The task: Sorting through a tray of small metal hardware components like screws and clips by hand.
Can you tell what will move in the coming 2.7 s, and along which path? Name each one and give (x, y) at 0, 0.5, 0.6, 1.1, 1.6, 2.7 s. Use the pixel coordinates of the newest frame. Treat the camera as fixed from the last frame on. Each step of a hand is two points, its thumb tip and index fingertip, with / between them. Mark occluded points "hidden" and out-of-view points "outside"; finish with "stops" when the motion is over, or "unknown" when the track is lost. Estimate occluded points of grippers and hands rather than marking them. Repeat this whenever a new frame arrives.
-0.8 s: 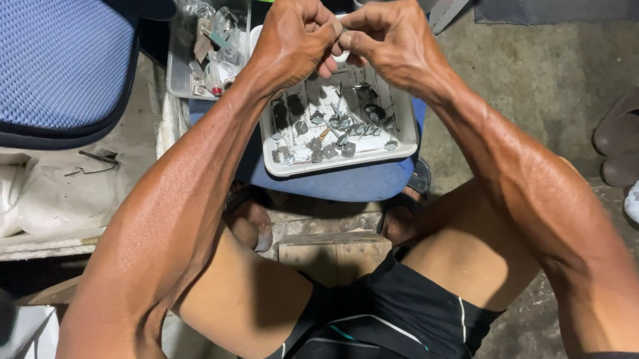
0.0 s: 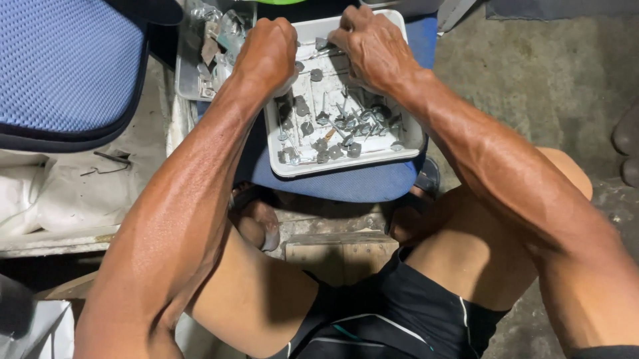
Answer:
roofing nail with shiny metal head: hidden (367, 49) (376, 46) (352, 55) (347, 50) (356, 42)
left hand: (287, 63)/(295, 65) (317, 80)/(305, 70) (319, 84)/(309, 76) (332, 52)/(330, 53) (337, 49)/(339, 50) (321, 41)/(326, 48)
right hand: (343, 47)/(336, 36) (367, 53)/(362, 51) (374, 47)/(371, 46) (368, 63)/(369, 69) (363, 60)/(361, 70) (378, 51)/(373, 52)

